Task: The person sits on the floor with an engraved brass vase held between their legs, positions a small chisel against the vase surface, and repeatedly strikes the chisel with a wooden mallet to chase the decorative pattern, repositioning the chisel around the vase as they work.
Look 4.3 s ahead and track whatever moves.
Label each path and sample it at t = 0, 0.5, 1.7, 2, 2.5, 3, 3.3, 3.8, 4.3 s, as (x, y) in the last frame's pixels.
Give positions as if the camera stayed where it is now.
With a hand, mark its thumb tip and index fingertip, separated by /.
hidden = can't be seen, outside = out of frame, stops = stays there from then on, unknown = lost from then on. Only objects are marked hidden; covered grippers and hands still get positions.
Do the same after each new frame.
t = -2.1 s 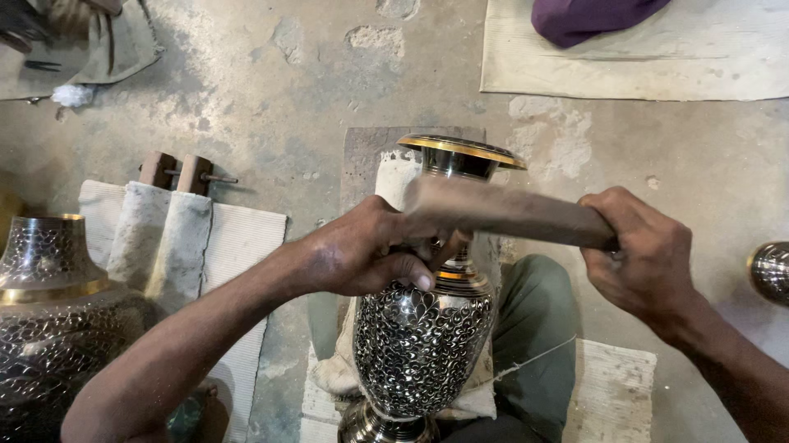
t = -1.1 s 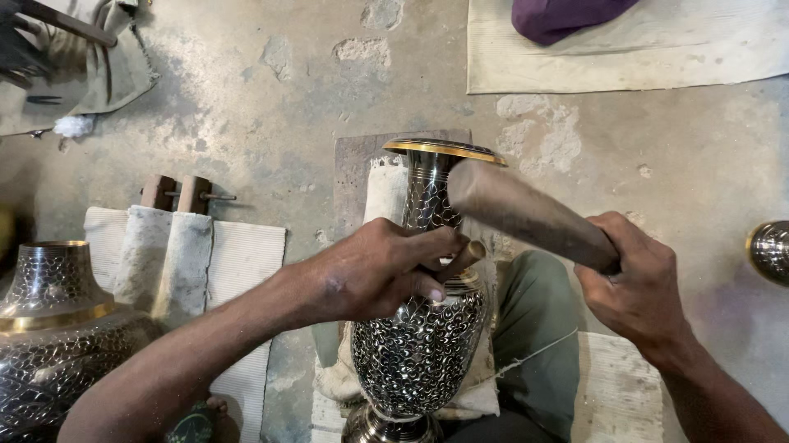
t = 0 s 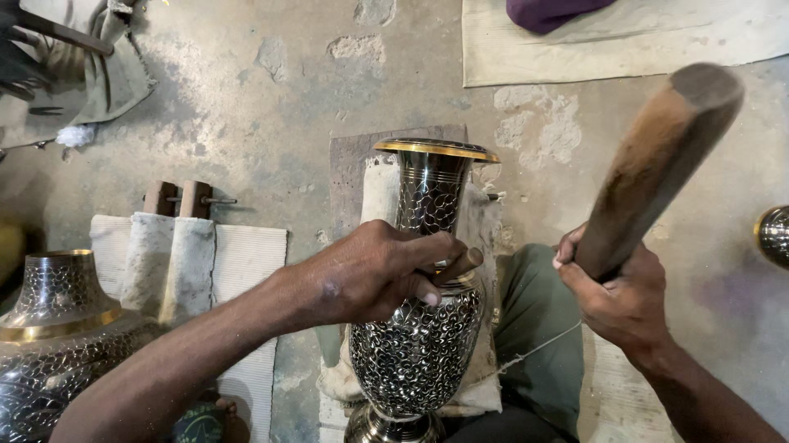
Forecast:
wooden mallet stick: (653, 172) (517, 245) (529, 208) (558, 197) (531, 215) (542, 213) (629, 177) (574, 215) (544, 209)
small chisel: (456, 268) (450, 272) (455, 245) stops
left hand: (433, 291)/(456, 263) (442, 293)/(439, 284) (443, 279)/(450, 250) (437, 278)/(441, 245) (439, 278)/(433, 252) (437, 278)/(433, 250) (434, 282)/(446, 247) (440, 284)/(455, 247) (440, 279)/(442, 247)
right hand: (568, 260)/(575, 239) (575, 255)/(579, 243) (564, 250)/(567, 239) (567, 256)/(568, 241) (587, 258)/(584, 241) (590, 254)/(592, 249) (591, 261)/(591, 245) (599, 249)/(599, 241) (599, 256)/(594, 237)

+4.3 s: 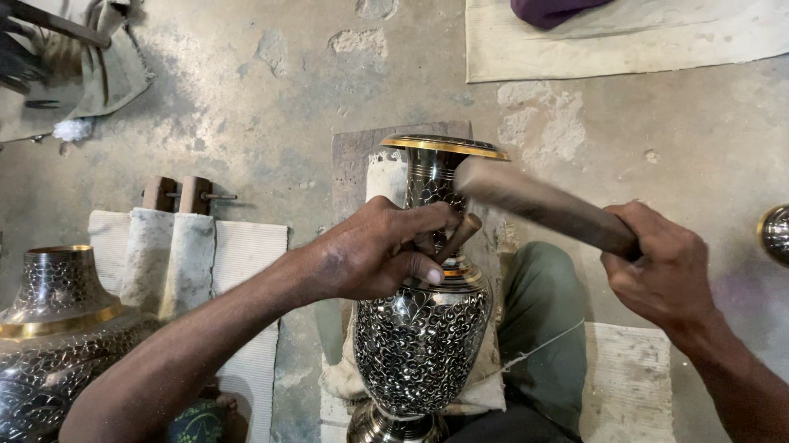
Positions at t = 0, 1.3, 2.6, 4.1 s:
wooden mallet stick: (547, 207) (537, 207) (600, 181) (540, 215)
small chisel: (456, 240) (439, 233) (460, 245) (451, 237)
left hand: (445, 277)/(447, 245) (428, 273)/(430, 241) (450, 280)/(449, 247) (438, 272)/(439, 244)
right hand: (602, 254)/(598, 236) (589, 240)/(585, 226) (577, 266)/(581, 253) (617, 251)/(613, 233)

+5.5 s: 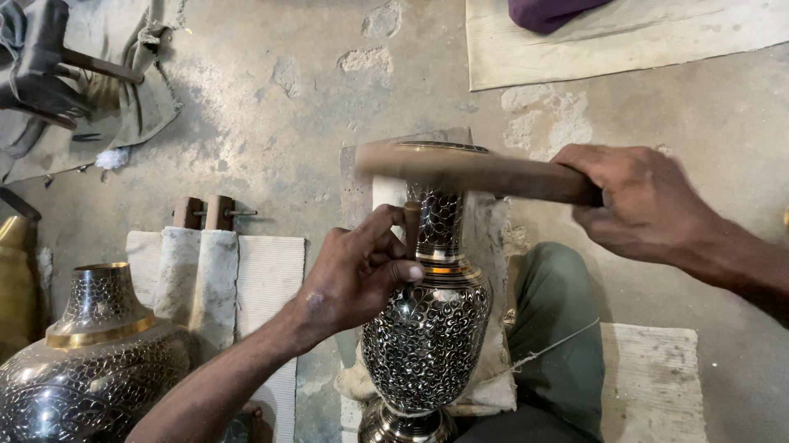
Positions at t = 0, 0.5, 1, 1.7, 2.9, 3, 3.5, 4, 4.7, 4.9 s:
wooden mallet stick: (481, 174) (500, 130) (480, 179) (469, 195) (503, 185) (548, 117) (517, 137) (486, 194) (502, 164) (499, 173)
small chisel: (411, 230) (411, 231) (414, 234) (412, 240) (427, 233) (426, 234) (422, 234) (426, 238) stops
left hand: (417, 263)/(408, 238) (415, 265)/(409, 240) (417, 267)/(414, 242) (415, 271)/(411, 248) (432, 271)/(432, 222) (428, 274)/(430, 214) (428, 268)/(427, 214) (424, 270)/(430, 220) (422, 276)/(433, 224) (424, 276)/(436, 225)
right hand: (569, 214)/(551, 190) (571, 216)/(559, 200) (569, 215)/(551, 201) (572, 195)/(554, 182) (581, 222)/(574, 201) (567, 223)/(564, 203) (569, 224)/(556, 212) (565, 232)/(554, 222) (572, 227)/(555, 211) (572, 225)/(555, 207)

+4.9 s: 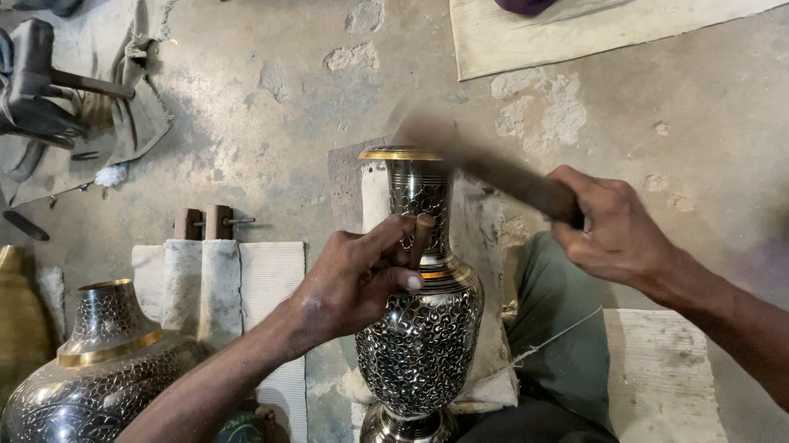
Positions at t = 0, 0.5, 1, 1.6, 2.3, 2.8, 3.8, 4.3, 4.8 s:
wooden mallet stick: (491, 166) (503, 192) (472, 202) (481, 166) (490, 145) (464, 214) (507, 134) (509, 151) (454, 240)
small chisel: (419, 241) (416, 250) (399, 263) (397, 259) (400, 262) (405, 265) (388, 278) (398, 275) (397, 291)
left hand: (417, 278)/(426, 226) (417, 284)/(408, 259) (407, 289)/(399, 262) (411, 289)/(400, 257) (405, 286)/(405, 252) (403, 293)/(406, 249) (403, 302)/(393, 277) (404, 299)/(399, 268) (410, 315)/(405, 282)
right hand: (568, 214)/(549, 197) (570, 208)/(560, 196) (568, 219)/(552, 195) (555, 214)/(551, 203) (563, 217)/(535, 186) (557, 218)/(538, 200) (565, 230)/(556, 209) (563, 224)/(558, 196) (561, 211)/(543, 193)

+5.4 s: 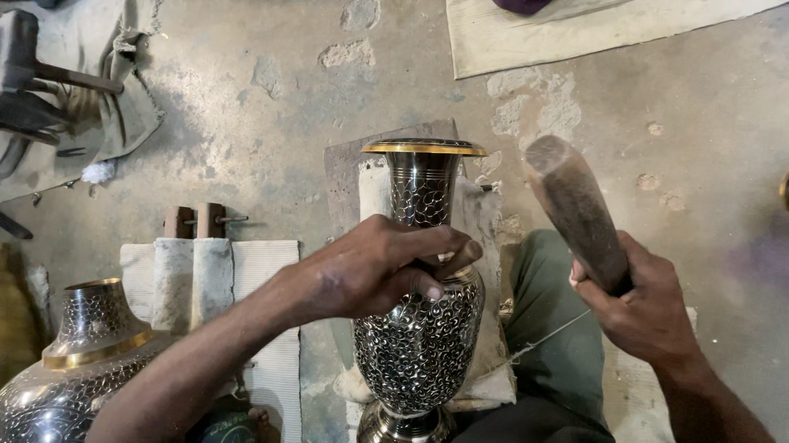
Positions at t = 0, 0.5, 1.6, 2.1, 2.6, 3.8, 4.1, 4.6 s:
wooden mallet stick: (578, 215) (709, 225) (575, 269) (587, 267) (638, 268) (602, 267) (720, 263) (584, 284)
small chisel: (457, 261) (468, 272) (471, 274) (474, 273) (474, 272) (486, 279) stops
left hand: (448, 285)/(470, 258) (454, 301)/(464, 272) (456, 298)/(459, 282) (458, 293)/(469, 276) (452, 296)/(475, 274) (471, 296)/(498, 272) (461, 293)/(503, 262) (462, 297)/(484, 281)
right hand: (578, 282)/(584, 268) (608, 281)/(623, 264) (610, 278)/(619, 263) (615, 288)/(622, 266) (599, 281)/(614, 267) (604, 296)/(617, 279) (611, 296)/(627, 288) (611, 296)/(629, 279)

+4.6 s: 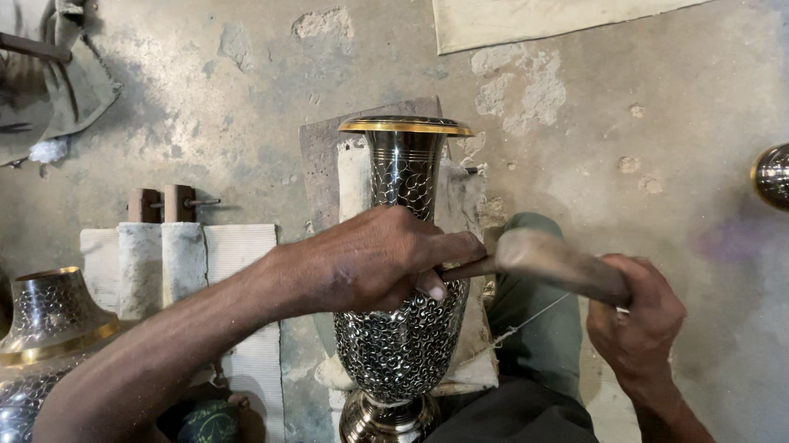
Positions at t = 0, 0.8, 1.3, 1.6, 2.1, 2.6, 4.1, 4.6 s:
wooden mallet stick: (563, 267) (568, 263) (640, 280) (707, 272) (708, 245) (685, 250) (552, 242) (522, 243)
small chisel: (469, 269) (464, 268) (493, 267) (496, 259) (496, 257) (504, 252) (356, 159) (335, 155)
left hand: (445, 285)/(467, 267) (446, 275)/(466, 268) (471, 285)/(501, 261) (477, 283)/(491, 259) (476, 272)/(499, 249) (481, 263)/(499, 248) (365, 139)/(365, 113) (358, 164)/(350, 140)
right hand: (589, 279)/(607, 262) (613, 277)/(624, 263) (582, 297)/(599, 282) (590, 304)/(608, 291) (596, 287)/(618, 280) (600, 285)/(626, 269) (522, 311)/(523, 296) (503, 300)/(505, 287)

